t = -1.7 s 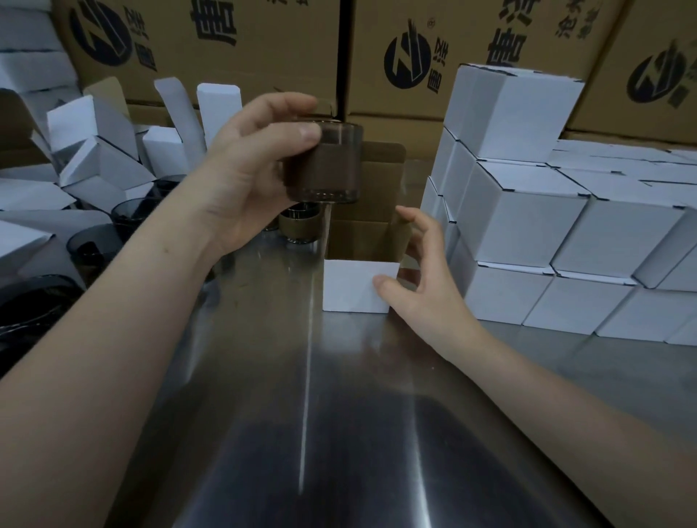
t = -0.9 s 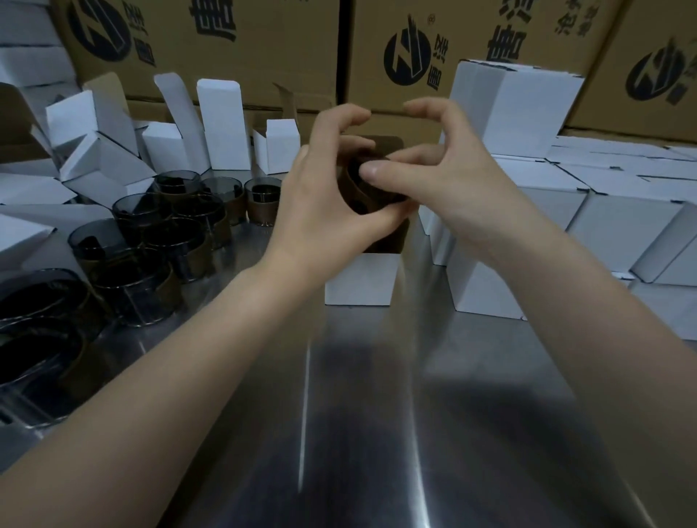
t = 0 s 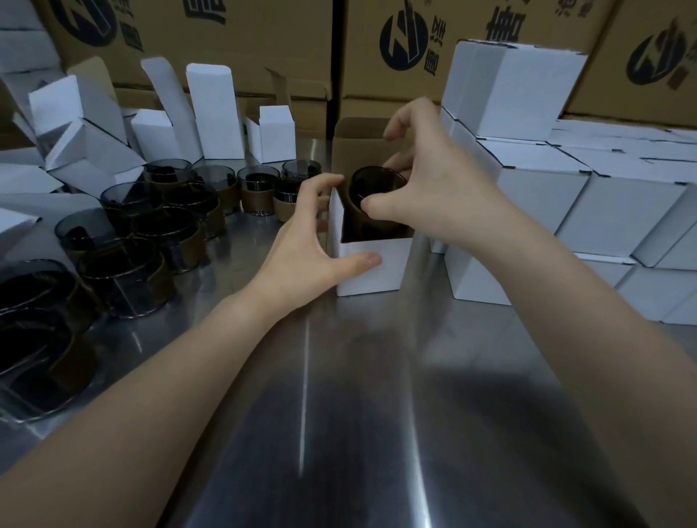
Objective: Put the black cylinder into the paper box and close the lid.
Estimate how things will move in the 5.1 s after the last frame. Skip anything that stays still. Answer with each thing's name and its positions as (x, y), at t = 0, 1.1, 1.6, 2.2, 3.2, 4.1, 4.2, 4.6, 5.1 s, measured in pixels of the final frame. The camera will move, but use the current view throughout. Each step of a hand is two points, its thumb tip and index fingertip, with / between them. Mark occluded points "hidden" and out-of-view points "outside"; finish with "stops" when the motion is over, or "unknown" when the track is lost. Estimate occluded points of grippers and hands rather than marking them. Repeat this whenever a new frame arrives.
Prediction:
dark glass cylinder with brown sleeve: (376, 201) (374, 233) (369, 235) (371, 233) hidden hidden hidden hidden hidden
white paper box: (371, 250) (381, 266) (382, 267) (374, 254) (366, 254) stops
left hand: (380, 257)/(344, 175) (389, 270)/(362, 184) (389, 271)/(363, 184) (373, 255)/(359, 185) (343, 221)/(361, 210) (362, 232)/(360, 207) (357, 223)/(357, 206) (357, 227)/(361, 208) (354, 226)/(363, 217)
right hand: (363, 199)/(384, 134) (361, 244)/(381, 202) (368, 237)/(382, 209) (415, 189)/(399, 153) (396, 213)/(374, 204) (384, 230)/(377, 203) (385, 222)/(378, 200) (384, 223)/(374, 203) (384, 221)/(373, 211)

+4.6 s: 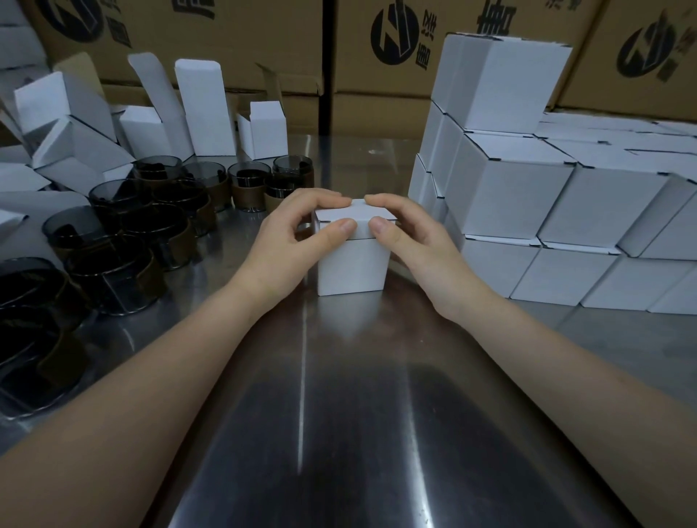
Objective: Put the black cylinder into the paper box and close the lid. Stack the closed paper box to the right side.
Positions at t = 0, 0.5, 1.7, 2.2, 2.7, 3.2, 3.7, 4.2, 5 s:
white paper box: (353, 253) (353, 252) (346, 257) (491, 146) (593, 68) (583, 75) (569, 73) stops
left hand: (346, 221)/(350, 202) (343, 220)/(352, 211) (297, 182)/(315, 181) (319, 208)/(328, 212) (342, 248)/(350, 254) (408, 299)/(411, 306) (406, 297)/(409, 303) (400, 289)/(406, 295) (123, 140)/(86, 104)
right hand: (372, 217)/(363, 197) (373, 215)/(362, 206) (341, 285)/(352, 213) unknown

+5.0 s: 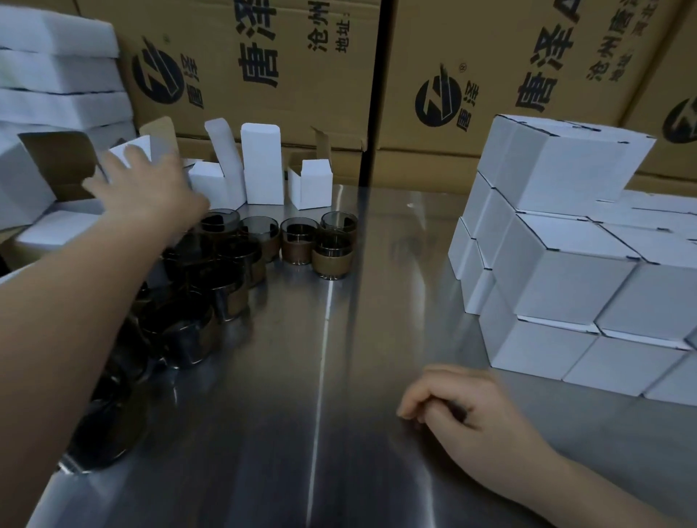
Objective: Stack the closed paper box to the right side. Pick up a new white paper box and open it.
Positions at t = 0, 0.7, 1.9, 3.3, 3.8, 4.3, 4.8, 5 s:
white paper box: (161, 204) (165, 201) (171, 196) (420, 303) (417, 337) (418, 341) (412, 340) (406, 338)
left hand: (195, 199)/(168, 168) (189, 221)/(159, 195) (174, 200)/(170, 176) (406, 344)/(391, 296) (419, 344)/(394, 261) (387, 303)/(386, 256) (361, 300)/(366, 270) (348, 294)/(357, 273)
right hand: (432, 402)/(404, 414) (436, 403)/(406, 418) (435, 406)/(404, 422) (452, 306)/(454, 278) (434, 293)/(438, 284) (459, 295)/(440, 261) (470, 300)/(445, 277) (475, 307)/(453, 287)

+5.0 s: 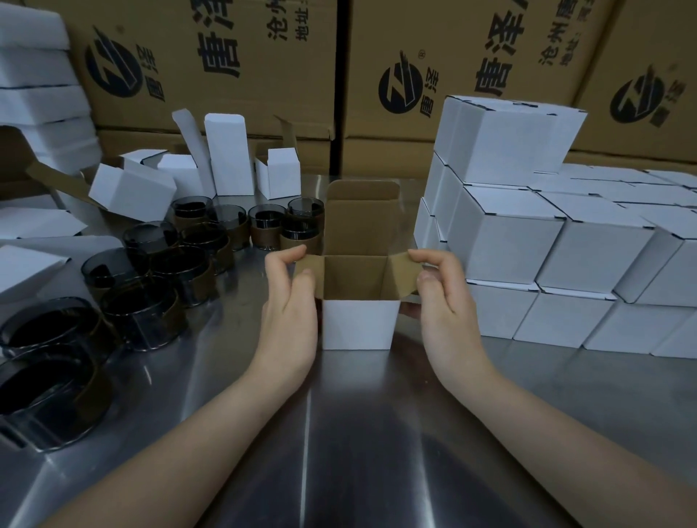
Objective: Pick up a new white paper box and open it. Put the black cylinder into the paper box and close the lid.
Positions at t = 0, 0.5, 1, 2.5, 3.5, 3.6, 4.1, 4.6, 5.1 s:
white paper box: (359, 302) (352, 303) (353, 301) (361, 300) (351, 305) (351, 305) (351, 305) (357, 304) (367, 314)
dark glass cylinder with brown sleeve: (207, 246) (207, 246) hidden (315, 193) (374, 215) (370, 205) (359, 231) (358, 256) (348, 271)
left hand: (306, 267)/(314, 247) (282, 244)/(300, 223) (240, 246)/(199, 230) (287, 210)/(335, 147) (359, 200)/(381, 175) (339, 172)/(357, 161) (318, 180)/(316, 163) (336, 221)/(350, 228) (340, 228)/(343, 242)
right hand: (426, 273)/(406, 256) (357, 317)/(392, 248) (357, 314)/(392, 248) (363, 311)/(397, 243) (389, 173)/(373, 146) (388, 162)/(377, 145) (350, 187)/(356, 187) (331, 238)/(356, 231) (333, 280)/(362, 260)

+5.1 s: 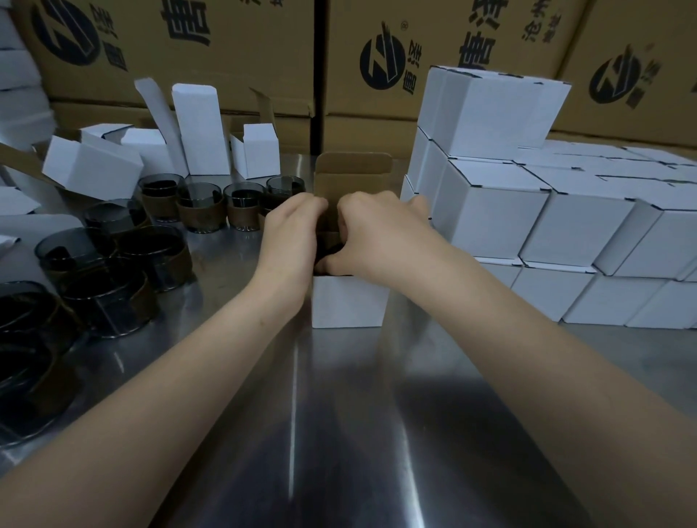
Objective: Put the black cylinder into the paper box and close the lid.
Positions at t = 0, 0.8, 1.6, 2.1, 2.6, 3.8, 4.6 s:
dark glass cylinder with brown sleeve: (330, 248) (349, 258) (349, 258) hidden hidden hidden hidden
left hand: (321, 204)/(324, 218) (328, 228)/(331, 194) (345, 257)/(356, 220) (312, 241)/(350, 244) (348, 272)/(358, 244) (349, 267)/(354, 246) (345, 272)/(352, 248)
right hand: (314, 259)/(344, 236) (386, 246)/(387, 216) (378, 257)/(370, 219) (385, 252)/(366, 244) (367, 273)/(367, 239) (365, 258)/(360, 236) (363, 262)/(362, 243)

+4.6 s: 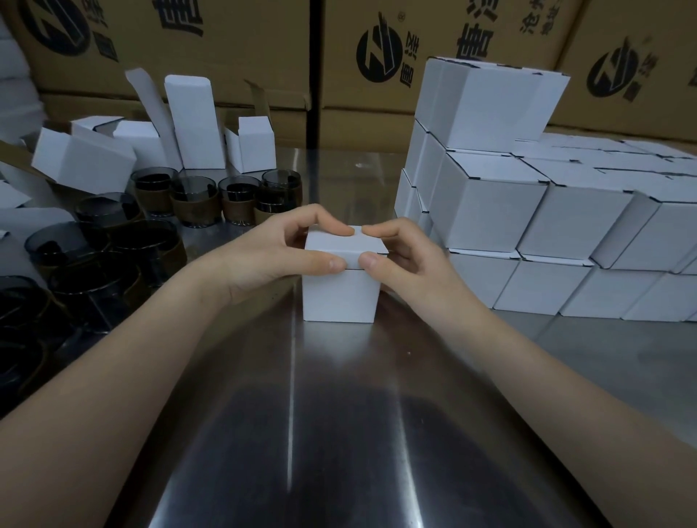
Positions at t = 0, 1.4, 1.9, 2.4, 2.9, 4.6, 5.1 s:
white paper box: (342, 277) (343, 277) (343, 276) (344, 278) (341, 277) hidden (589, 114)
left hand: (342, 266)/(349, 241) (334, 253)/(352, 238) (338, 253)/(352, 233) (337, 251)/(349, 231) (335, 267)/(349, 241) (400, 326)/(382, 347) (453, 413)/(439, 410)
right hand: (361, 256)/(359, 237) (358, 246)/(360, 230) (365, 234)/(357, 235) (373, 235)/(362, 240) (357, 257)/(362, 232) unknown

